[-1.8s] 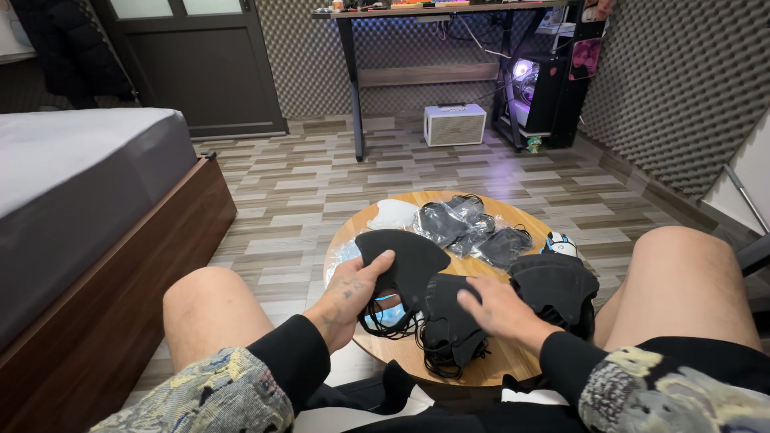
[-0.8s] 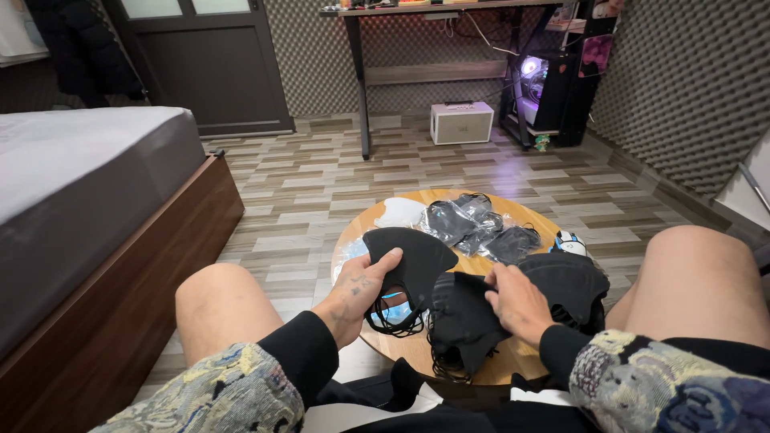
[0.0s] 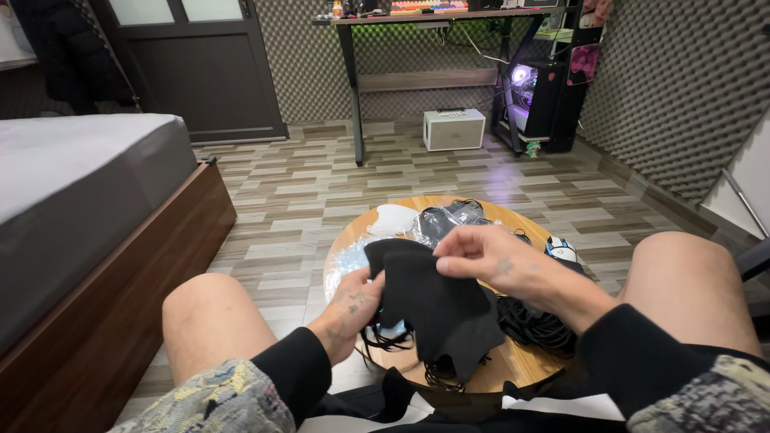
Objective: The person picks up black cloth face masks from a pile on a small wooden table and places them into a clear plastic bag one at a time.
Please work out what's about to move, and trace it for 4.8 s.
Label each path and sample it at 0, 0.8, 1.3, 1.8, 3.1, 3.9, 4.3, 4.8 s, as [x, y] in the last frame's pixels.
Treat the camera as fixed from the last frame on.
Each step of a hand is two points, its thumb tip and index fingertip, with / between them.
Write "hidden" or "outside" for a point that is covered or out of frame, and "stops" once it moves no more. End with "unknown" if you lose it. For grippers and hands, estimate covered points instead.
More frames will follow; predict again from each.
stack of black face masks: [387, 259] [425, 278] [427, 281] [428, 277] [409, 269] [390, 266] [395, 255] [418, 273]
black face mask: [433, 295] [431, 279] hidden hidden hidden hidden hidden hidden
black face mask: hidden hidden hidden hidden [459, 319] [472, 301] [424, 273] [429, 276]
left hand: [399, 263]/[406, 278] [409, 257]/[431, 268] [394, 234]/[408, 233] [391, 224]/[414, 235] [402, 266]/[412, 273] [388, 260]/[392, 270] [404, 267]/[409, 285] [407, 243]/[436, 270]
right hand: [438, 267]/[438, 266] [442, 252]/[435, 250] [443, 250]/[430, 254] [442, 244]/[430, 243] [486, 331]/[494, 319] [499, 284]/[502, 284] [457, 256]/[460, 259] [462, 261]/[459, 261]

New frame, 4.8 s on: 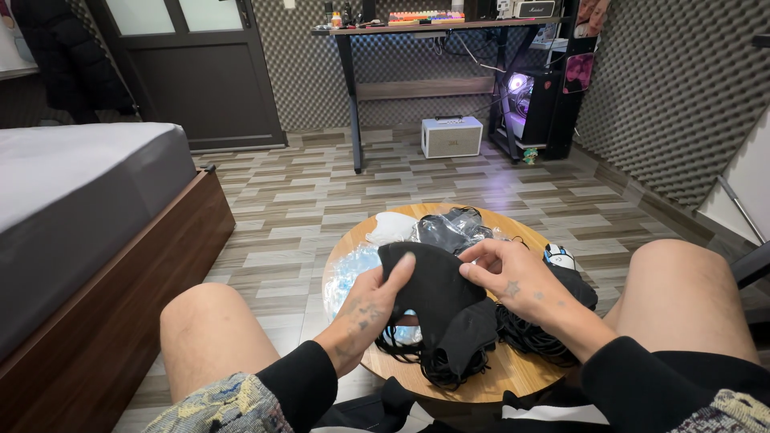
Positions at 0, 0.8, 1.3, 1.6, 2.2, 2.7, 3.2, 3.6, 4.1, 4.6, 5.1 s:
stack of black face masks: [419, 280] [439, 289] [431, 288] [404, 285] [404, 283] [402, 284] [394, 282] [399, 277] [419, 286] [430, 285] [438, 288]
black face mask: hidden hidden hidden [454, 322] [454, 322] [456, 324] [470, 321] [430, 289] [433, 285] [436, 288] hidden
left hand: [407, 250]/[436, 278] [401, 238]/[415, 243] [421, 274]/[432, 287] [390, 269]/[402, 281] [390, 269]/[401, 282] [389, 268]/[397, 282] [382, 267]/[393, 279] [408, 275]/[416, 289] [409, 242]/[428, 283] [418, 250]/[421, 257] [399, 239]/[408, 241]
right hand: [462, 269]/[459, 268] [460, 261]/[439, 268] [461, 257]/[442, 273] [458, 323]/[458, 320] [468, 355]/[473, 324] [476, 319]/[478, 311] [494, 298]/[492, 303] [440, 265]/[443, 267] [446, 263]/[446, 259] [443, 255]/[440, 254] [452, 258]/[443, 272]

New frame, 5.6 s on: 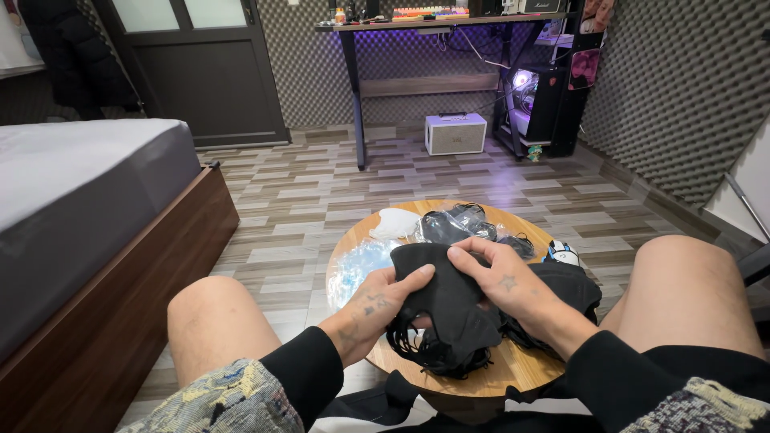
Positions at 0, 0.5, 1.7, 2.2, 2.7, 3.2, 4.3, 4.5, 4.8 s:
stack of black face masks: [438, 283] [415, 270] [411, 271] [405, 272] [417, 277] [430, 279] [440, 289] [442, 284] [428, 282]
black face mask: hidden [454, 316] [460, 310] [472, 320] [436, 283] [436, 280] hidden hidden hidden
left hand: [432, 265]/[441, 279] [401, 262]/[411, 272] [396, 262]/[406, 272] [393, 261]/[402, 268] [417, 264]/[425, 286] [417, 255]/[432, 274] [404, 230]/[417, 235] [427, 249]/[437, 267] [422, 273]/[426, 278]
right hand: [450, 246]/[447, 266] [462, 321]/[468, 297] [470, 287]/[468, 286] [466, 281]/[465, 291] [449, 260]/[458, 264] [451, 245]/[450, 247] [457, 261]/[446, 266] [452, 251]/[443, 259] [464, 244]/[447, 264]

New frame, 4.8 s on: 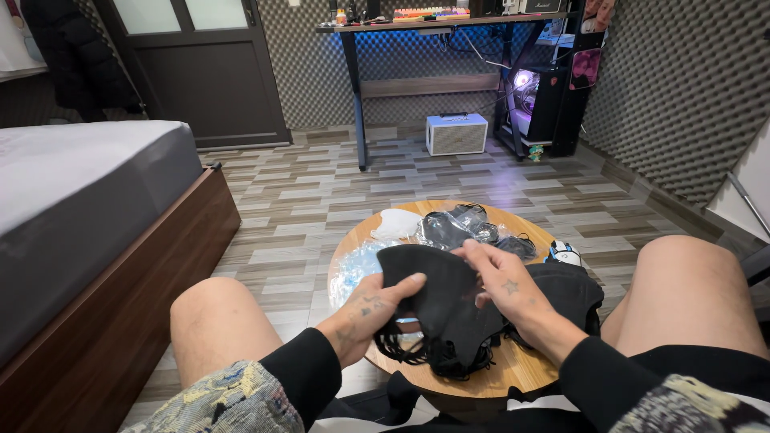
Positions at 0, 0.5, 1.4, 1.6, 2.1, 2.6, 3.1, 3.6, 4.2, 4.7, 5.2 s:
stack of black face masks: [431, 283] [407, 277] [409, 279] [406, 276] [395, 268] [391, 261] [426, 281] [441, 281] [439, 277] [434, 270] [413, 265]
black face mask: hidden [460, 316] [462, 315] [462, 303] [461, 319] [449, 285] [440, 278] [443, 281] hidden hidden hidden
left hand: [424, 274]/[428, 279] [401, 272]/[406, 280] [403, 274]/[407, 282] [400, 271]/[407, 276] [396, 260]/[392, 271] [416, 266]/[413, 277] [424, 253]/[437, 283] [430, 244]/[439, 268] [400, 222]/[414, 227] [425, 265]/[435, 272] [405, 262]/[416, 267]
right hand: [466, 245]/[449, 265] [465, 345]/[471, 315] [478, 312]/[487, 307] [485, 286]/[480, 289] [481, 292]/[473, 302] [470, 252]/[463, 255] [461, 262]/[468, 257] [464, 245]/[455, 254] [461, 247]/[448, 255] [477, 235]/[454, 255] [474, 341]/[477, 309]

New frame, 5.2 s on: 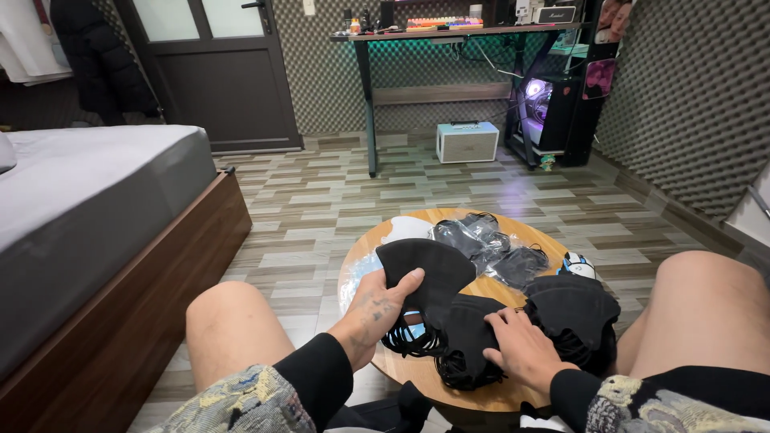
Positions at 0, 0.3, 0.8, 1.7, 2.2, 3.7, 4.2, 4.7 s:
stack of black face masks: [427, 272] [424, 274] [422, 274] [416, 272] [417, 272] [453, 291] [464, 289] [460, 289]
black face mask: [470, 324] [470, 324] [471, 322] [504, 240] [497, 247] [459, 291] hidden hidden
left hand: [420, 269]/[430, 275] [418, 270]/[426, 280] [416, 270]/[427, 277] [418, 262]/[415, 273] [419, 264]/[416, 274] [444, 267]/[457, 284] [428, 243]/[439, 240] [429, 233]/[447, 242]
right hand: [486, 351]/[489, 318] [489, 353]/[498, 317] [497, 320]/[505, 321] [536, 230]/[533, 224] [531, 238]/[524, 233] [473, 260]/[465, 256] [481, 259]/[471, 281] [476, 260]/[470, 283]

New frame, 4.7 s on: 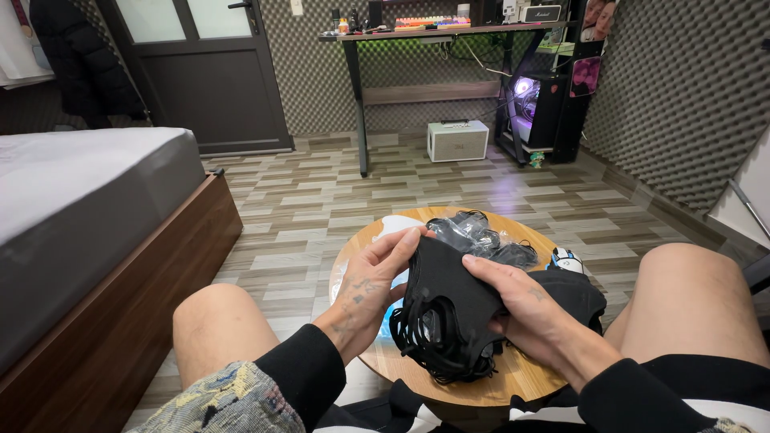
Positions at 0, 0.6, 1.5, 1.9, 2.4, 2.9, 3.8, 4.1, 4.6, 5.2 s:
stack of black face masks: [449, 286] [452, 288] [440, 266] [477, 279] [505, 298] [497, 311] [506, 297] [495, 285] [482, 298] [510, 233]
clear plastic bag with blue print: hidden hidden [370, 279] [370, 279] [370, 279] [394, 288] [421, 242] [443, 220] [424, 249] [440, 266]
left hand: [417, 231]/[435, 239] [420, 231]/[437, 239] [434, 270]/[433, 275] [442, 292]/[443, 301] [364, 339]/[364, 315] [379, 312]/[368, 320] [398, 238]/[396, 238] [417, 248]/[410, 212] [406, 237]/[373, 256] [438, 263]/[435, 252]
right hand: [464, 257]/[460, 280] [468, 259]/[459, 276] [478, 251]/[465, 262] [490, 269]/[486, 276] [520, 285]/[523, 291] [507, 298]/[499, 309] [524, 285]/[507, 290] [518, 273]/[492, 273] [491, 284]/[480, 281] [504, 220]/[497, 216]

